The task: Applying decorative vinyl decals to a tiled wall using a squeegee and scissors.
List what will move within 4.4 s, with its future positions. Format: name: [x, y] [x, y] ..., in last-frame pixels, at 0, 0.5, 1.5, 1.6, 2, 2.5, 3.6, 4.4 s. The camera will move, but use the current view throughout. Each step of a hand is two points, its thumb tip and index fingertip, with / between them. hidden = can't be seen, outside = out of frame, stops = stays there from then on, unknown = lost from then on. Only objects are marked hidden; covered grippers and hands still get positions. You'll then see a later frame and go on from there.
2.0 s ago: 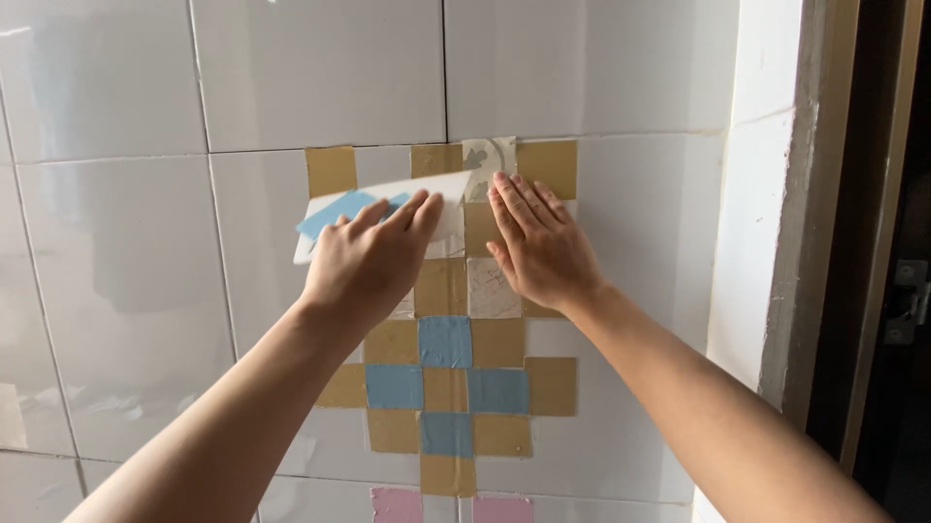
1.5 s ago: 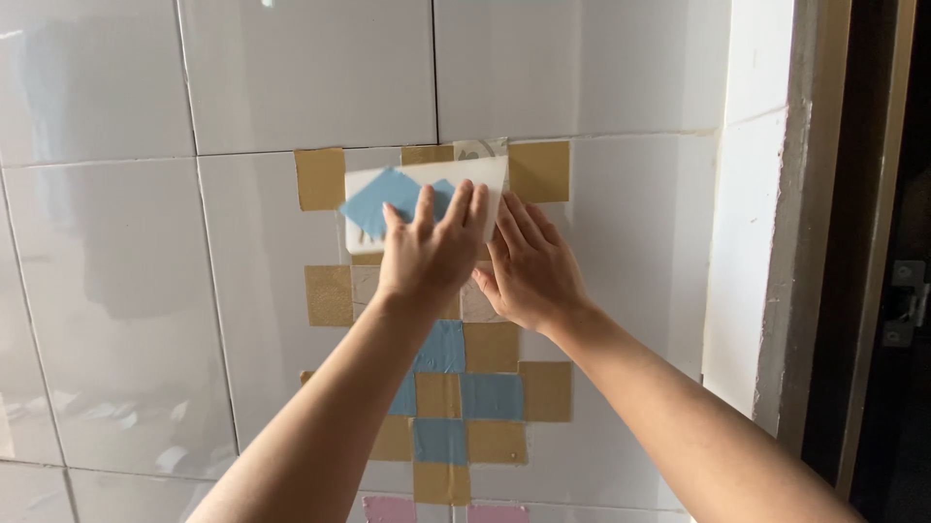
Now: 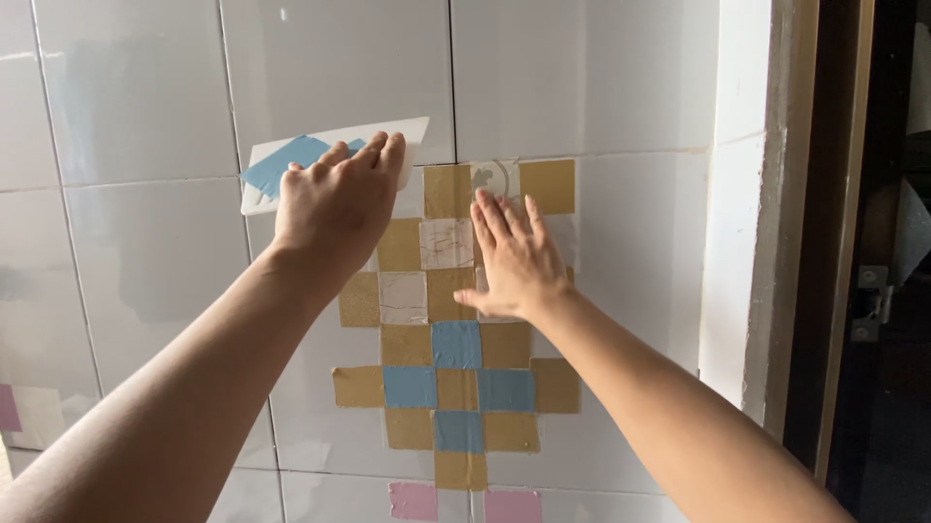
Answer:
white squeegee with blue vinyl patch: [332, 166] [300, 179] [497, 197] [499, 227] [508, 225] [504, 205] [498, 237] [489, 285]
left hand: [383, 190]/[389, 133] [344, 199]/[356, 148] [491, 231]/[500, 187] [493, 255]/[504, 208] [497, 251]/[496, 205] [486, 231]/[488, 185] [477, 267]/[477, 216] [450, 310]/[465, 261]
right hand: [456, 296]/[478, 197] [458, 275]/[477, 189] [540, 199]/[519, 193] [541, 223]/[522, 215] [546, 227]/[528, 212] [545, 218]/[515, 189] [538, 243]/[506, 220] [533, 302]/[499, 269]

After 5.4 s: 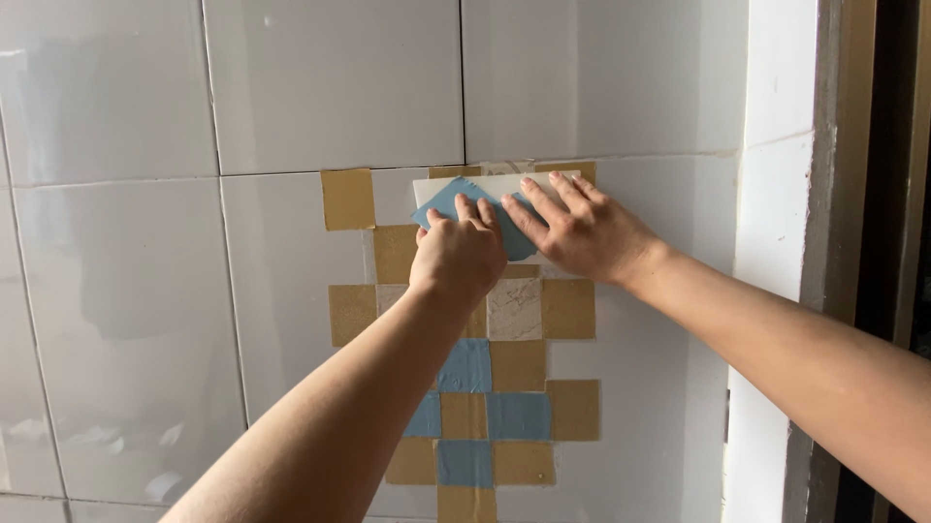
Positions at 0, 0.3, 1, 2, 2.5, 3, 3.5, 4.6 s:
white squeegee with blue vinyl patch: [495, 216] [497, 247] [497, 238] [561, 190] [496, 188] [500, 215] [504, 221] [504, 432]
left hand: [477, 253]/[478, 197] [470, 282]/[482, 222] [473, 271]/[471, 246] [528, 224]/[529, 217] [479, 208]/[465, 210] [477, 233]/[466, 224] [479, 244]/[471, 233] [458, 462]/[474, 415]
right hand: [537, 216]/[508, 196] [541, 248]/[510, 224] [543, 234]/[515, 217] [613, 191]/[578, 174] [563, 179]/[522, 171] [549, 204]/[514, 205] [550, 219]/[520, 204] [593, 420]/[526, 403]

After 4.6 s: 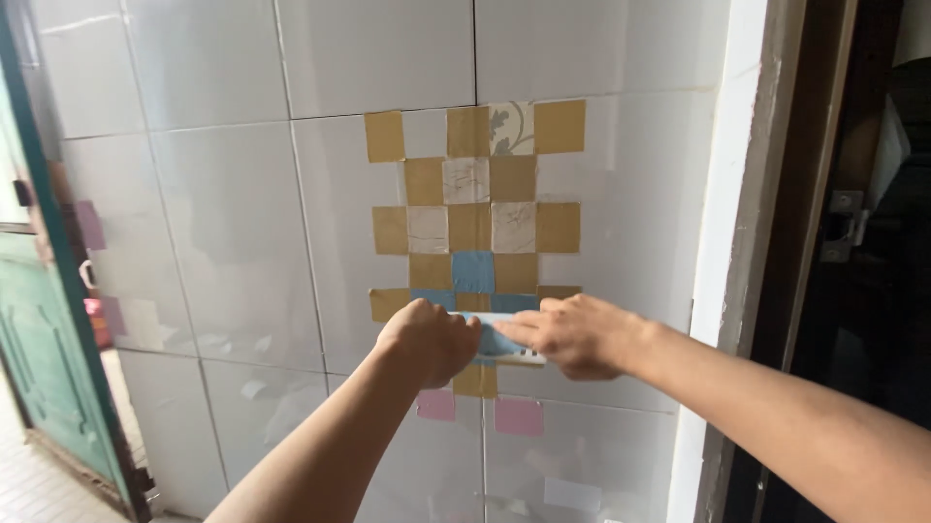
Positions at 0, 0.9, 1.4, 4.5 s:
white squeegee with blue vinyl patch: [484, 336] [536, 398] [382, 519] outside
left hand: [447, 353]/[463, 323] [486, 443]/[491, 401] outside/[380, 505] outside
right hand: [555, 329]/[505, 315] [602, 385]/[566, 373] [409, 511]/[402, 487] outside/[481, 515]

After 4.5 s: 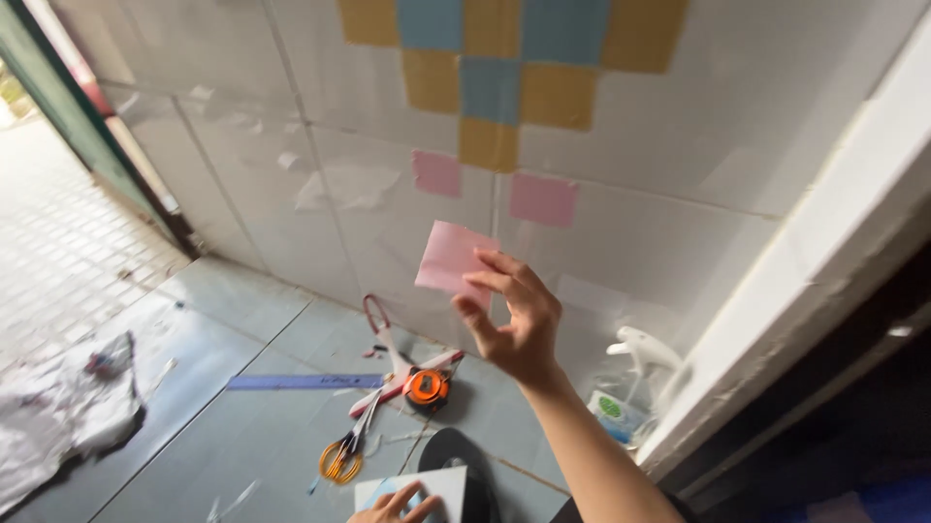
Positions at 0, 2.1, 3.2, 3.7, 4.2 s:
pink vinyl square: [457, 263] [450, 353] [453, 351] [450, 351] [446, 358]
yellow-handled scissors: [349, 445] hidden [378, 429] stops
right hand: [469, 294]/[480, 279] [470, 360]/[460, 354] [449, 354]/[463, 348] [445, 355]/[468, 314] [441, 361]/[460, 324]

